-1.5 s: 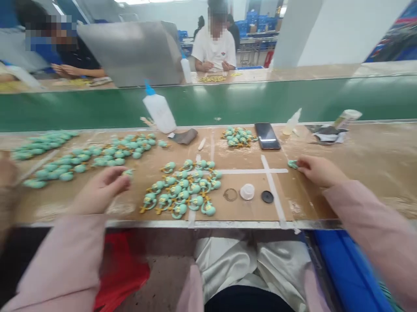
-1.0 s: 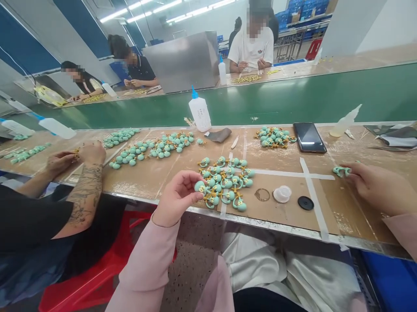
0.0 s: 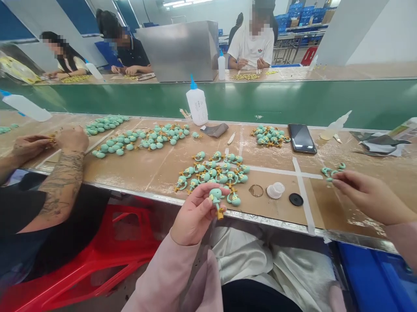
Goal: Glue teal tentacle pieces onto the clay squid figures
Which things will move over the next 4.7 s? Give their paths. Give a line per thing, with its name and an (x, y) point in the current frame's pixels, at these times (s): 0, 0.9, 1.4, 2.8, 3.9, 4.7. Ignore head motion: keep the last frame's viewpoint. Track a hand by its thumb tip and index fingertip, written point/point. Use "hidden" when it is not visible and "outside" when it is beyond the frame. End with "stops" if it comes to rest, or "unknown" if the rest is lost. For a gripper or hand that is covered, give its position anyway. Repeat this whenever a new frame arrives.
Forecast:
teal clay squid figure: (216, 198) (218, 205) (219, 205) (223, 206) (240, 213) (252, 222)
curved teal tentacle piece: (330, 179) (281, 177) (278, 177) (283, 186) (262, 213) (267, 228)
left hand: (211, 200)/(215, 189) (220, 209)/(219, 198) (221, 208)/(219, 199) (224, 209)/(224, 199) (249, 224)/(242, 203) (262, 237)/(256, 211)
right hand: (327, 183)/(333, 184) (278, 177)/(285, 181) (273, 179)/(283, 184) (281, 188)/(288, 193) (263, 216)/(260, 217) (270, 233)/(270, 241)

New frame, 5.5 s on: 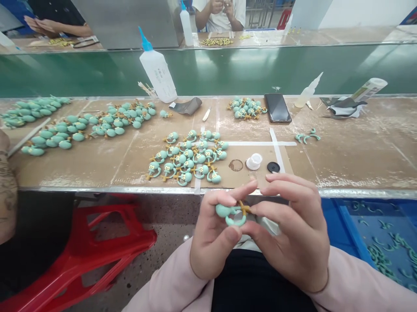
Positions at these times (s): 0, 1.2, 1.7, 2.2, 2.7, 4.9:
teal clay squid figure: (227, 211) (226, 229) (226, 229) (223, 226) (221, 214) (157, 146)
curved teal tentacle piece: (236, 222) (232, 247) (232, 245) (228, 239) (224, 221) hidden
left hand: (236, 225)/(235, 208) (223, 258)/(235, 238) (225, 256)/(234, 234) (224, 249)/(231, 231) (221, 226)/(225, 211) unknown
right hand: (246, 216)/(254, 215) (232, 240)/(239, 237) (231, 242)/(230, 229) (228, 238)/(226, 226) (224, 220)/(224, 211) (305, 138)/(304, 137)

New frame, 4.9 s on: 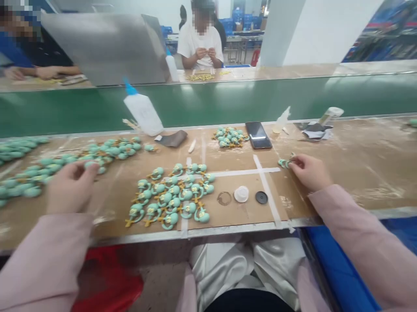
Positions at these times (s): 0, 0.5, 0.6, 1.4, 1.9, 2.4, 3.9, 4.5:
teal clay squid figure: hidden (99, 203) (106, 207) (248, 298) (244, 295) (238, 260) (216, 238) (217, 237)
curved teal tentacle piece: (289, 163) (284, 179) (283, 183) (262, 262) (260, 264) (244, 246) (247, 185) (247, 184)

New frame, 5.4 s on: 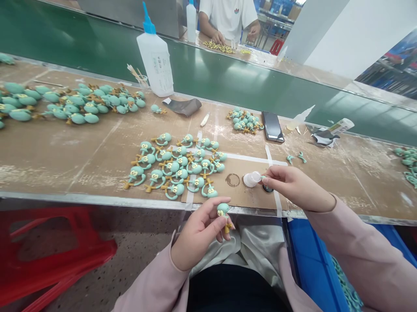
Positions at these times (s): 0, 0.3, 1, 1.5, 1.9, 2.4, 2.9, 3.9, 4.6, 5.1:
teal clay squid figure: (223, 212) (223, 211) (248, 221) (262, 230) (261, 225) (266, 242) (271, 251) (303, 267) (311, 290) (276, 285)
curved teal tentacle piece: (263, 179) (264, 177) (274, 222) (279, 233) (267, 233) (277, 261) (283, 274) (317, 294) outside outside
left hand: (230, 216)/(230, 202) (230, 215)/(228, 202) (260, 234)/(250, 204) (274, 245)/(268, 212) (273, 247)/(269, 208) (276, 265)/(275, 229) (281, 286)/(285, 245) outside/(324, 261) outside/(340, 283) outside/(302, 283)
right hand: (262, 181)/(265, 187) (265, 178)/(273, 188) (276, 227)/(272, 234) (285, 241)/(278, 253) (278, 240)/(272, 247) (278, 256)/(291, 238) (284, 274)/(276, 253) (306, 293)/(291, 245) (320, 311)/(300, 290) (292, 310)/(281, 294)

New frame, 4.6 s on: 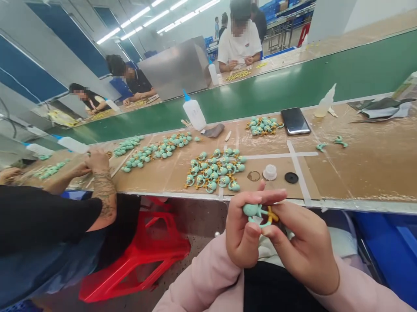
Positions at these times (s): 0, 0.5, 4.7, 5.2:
teal clay squid figure: (253, 211) (237, 210) hidden hidden
curved teal tentacle piece: (262, 225) (243, 222) hidden hidden
left hand: (254, 224)/(262, 202) (238, 223)/(244, 204) (182, 165)/(181, 160) (182, 166)/(192, 162)
right hand: (264, 226)/(260, 220) (246, 222)/(254, 227) (310, 151)/(322, 150) (321, 154)/(325, 151)

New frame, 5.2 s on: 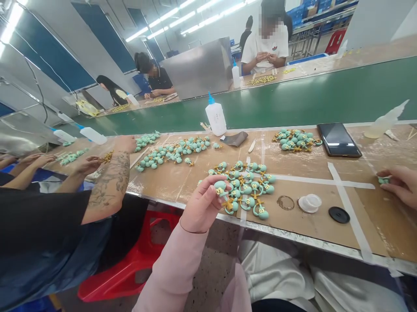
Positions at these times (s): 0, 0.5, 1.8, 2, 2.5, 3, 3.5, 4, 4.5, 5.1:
teal clay squid figure: (221, 188) (231, 196) (271, 224) (272, 225) (272, 224) (275, 226) (275, 227) (276, 228) (285, 228) (294, 234)
curved teal tentacle piece: (384, 180) (398, 185) (319, 184) (318, 184) (317, 185) (326, 194) (321, 196) (324, 199) (328, 226) (317, 240)
left hand: (215, 186)/(224, 180) (225, 196)/(234, 188) (274, 227)/(278, 218) (273, 227)/(278, 218) (273, 227)/(278, 219) (274, 225)/(283, 221) (274, 227)/(283, 222) (281, 235)/(281, 218) (295, 242)/(285, 213) (306, 251)/(293, 218)
right hand: (377, 183)/(379, 180) (394, 189)/(396, 181) (315, 188)/(327, 194) (314, 188)/(326, 195) (312, 189)/(326, 196) (325, 198)/(333, 205) (318, 200)/(334, 211) (322, 203)/(338, 213) (333, 234)/(327, 233) (325, 251)/(321, 259)

